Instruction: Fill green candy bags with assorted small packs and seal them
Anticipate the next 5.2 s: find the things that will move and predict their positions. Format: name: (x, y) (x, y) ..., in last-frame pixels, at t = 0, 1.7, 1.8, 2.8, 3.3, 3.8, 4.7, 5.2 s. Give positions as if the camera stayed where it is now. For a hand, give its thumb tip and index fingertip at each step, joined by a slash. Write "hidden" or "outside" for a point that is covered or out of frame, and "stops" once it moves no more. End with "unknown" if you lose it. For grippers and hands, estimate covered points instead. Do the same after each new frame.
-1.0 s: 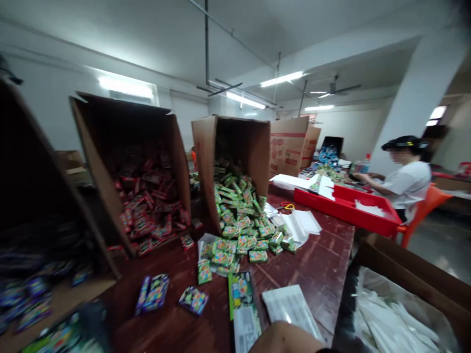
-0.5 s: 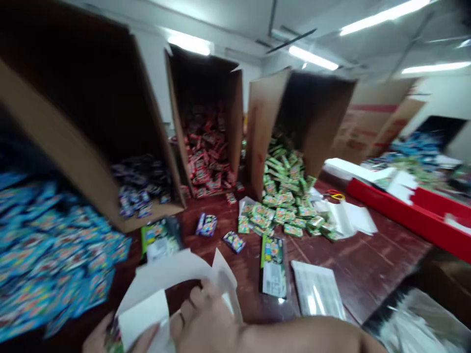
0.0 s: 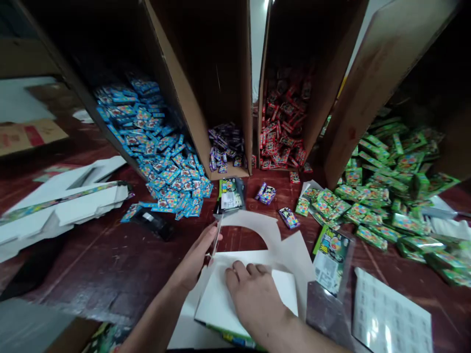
white cardboard display box: (247, 289) (246, 289) (250, 286) hidden hidden (112, 245) stops
green candy bag: (330, 260) (330, 260) (330, 260) (330, 260) (328, 246) (265, 270) (262, 294) (252, 278)
left hand: (214, 228)/(219, 228) (213, 297)/(207, 283) (213, 293)/(208, 279) unknown
right hand: (236, 291)/(227, 279) (248, 264)/(259, 253) (254, 259)/(262, 249) (229, 264)/(228, 233) (292, 273)/(306, 253) (249, 314)/(253, 281) (260, 264)/(260, 247) (260, 266)/(266, 252)

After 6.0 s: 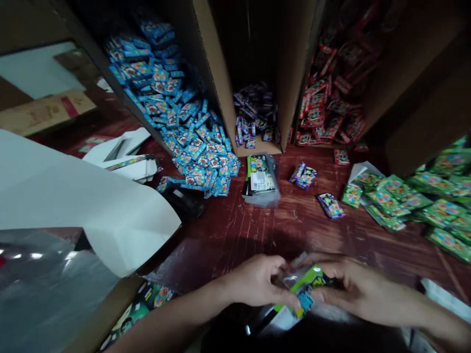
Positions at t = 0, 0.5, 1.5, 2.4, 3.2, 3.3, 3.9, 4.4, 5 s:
green candy bag: (294, 299) (277, 273) (318, 258) stops
small blue candy pack: hidden hidden (343, 224) (375, 250) (382, 238) stops
small blue candy pack: hidden hidden hidden (315, 217) (315, 217) (307, 214) (331, 283) (332, 286) (326, 255)
small blue candy pack: hidden hidden hidden (307, 204) (296, 201) (305, 216) stops
small purple candy pack: hidden hidden (382, 234) (410, 258) (418, 248) stops
small purple candy pack: hidden hidden (371, 245) (398, 241) (404, 252) (409, 270) (371, 294) (363, 291) (351, 260)
small purple candy pack: hidden hidden (355, 226) (387, 243) stops
left hand: (300, 308)/(296, 280) (245, 215)/(233, 198) (301, 223)/(324, 239) (337, 280)/(351, 236) (307, 209)/(309, 182) (318, 228)/(322, 200) (332, 310)/(348, 269) (339, 306)/(349, 272) (311, 234)/(323, 204)
right hand: (314, 292)/(302, 283) (279, 247)/(280, 246) (360, 249)/(352, 226) (356, 277)/(366, 238) (400, 269)/(407, 229) (407, 289)/(413, 244) (375, 322)/(378, 293) (366, 316)/(384, 274) (389, 263)/(406, 224)

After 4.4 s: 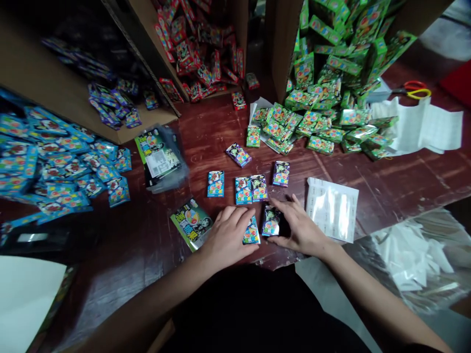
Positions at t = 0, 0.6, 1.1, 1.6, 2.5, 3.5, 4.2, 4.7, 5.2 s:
small blue candy pack: (251, 230) (240, 209) stops
small blue candy pack: (216, 183) (214, 184) (238, 239) (251, 239) (250, 248) (243, 244) stops
small blue candy pack: (119, 191) (119, 191) (119, 191) (119, 191) (119, 191) (106, 203) (213, 147) (231, 143) (234, 152)
small purple candy pack: (271, 220) (258, 202) stops
small purple candy pack: (280, 174) (280, 173) (274, 241) (271, 230) (268, 228) (266, 233) stops
small purple candy pack: (238, 155) (238, 155) (238, 155) (238, 155) (238, 155) (239, 155) (234, 150) (256, 150) (254, 143)
left hand: (254, 245)/(254, 214) (220, 200)/(220, 165) (245, 260)/(240, 215) (257, 260)/(256, 222) (251, 271)/(249, 230) (110, 216)/(113, 192) (216, 160)/(220, 132) (234, 154)/(235, 132) (229, 172)/(233, 156)
right hand: (272, 239)/(273, 202) (279, 190)/(282, 152) (289, 262)/(288, 249) (279, 248)/(280, 235) (277, 246)/(279, 233) (245, 161)/(233, 149) (238, 163)/(222, 141) (263, 161)/(262, 144) (261, 156)/(256, 139)

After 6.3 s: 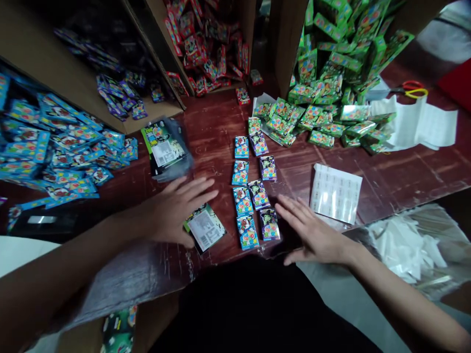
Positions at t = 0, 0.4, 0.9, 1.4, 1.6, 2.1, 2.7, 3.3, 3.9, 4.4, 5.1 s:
green candy bag: (202, 226) (210, 241) (213, 236) (218, 232) (221, 232) (225, 231) (229, 233) (230, 235) (229, 234) (227, 215) (227, 215)
small purple candy pack: (269, 225) (267, 236) (268, 235) (263, 234) (266, 230) (266, 224) (266, 227) (270, 233) (262, 233) hidden hidden
left hand: (203, 230)/(224, 193) (207, 262)/(210, 223) (215, 256)/(210, 220) (217, 250)/(219, 215) (220, 249)/(222, 215) (223, 250)/(223, 213) (229, 251)/(228, 212) (228, 255)/(230, 215) (225, 251)/(223, 213) (212, 198)/(211, 163) (196, 43)/(201, 34)
right hand: (284, 257)/(276, 203) (261, 262)/(254, 217) (256, 254)/(247, 228) (253, 246)/(244, 224) (266, 257)/(254, 218) (271, 242)/(262, 209) (272, 246)/(264, 211) (279, 251)/(262, 218) (268, 249)/(254, 219) (268, 201)/(266, 180) (316, 147)/(323, 126)

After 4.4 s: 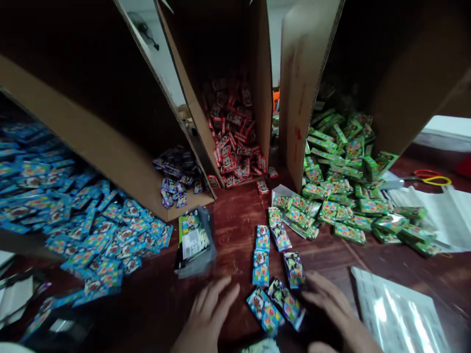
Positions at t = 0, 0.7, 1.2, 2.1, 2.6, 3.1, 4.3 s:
green candy bag: (258, 346) (258, 346) (258, 346) (258, 346) (258, 346) (258, 346) outside
small red candy pack: hidden (227, 147) (233, 210) outside outside outside outside
small green candy pack: hidden (350, 220) (340, 219) outside outside outside outside
left hand: (237, 314)/(239, 266) (235, 163)/(238, 157) (241, 213)/(239, 204) outside outside/(371, 341) outside/(388, 340) outside/(268, 347)
right hand: (309, 337)/(301, 298) (353, 255)/(352, 231) (341, 230)/(335, 217) outside outside/(398, 348) outside/(404, 338) outside

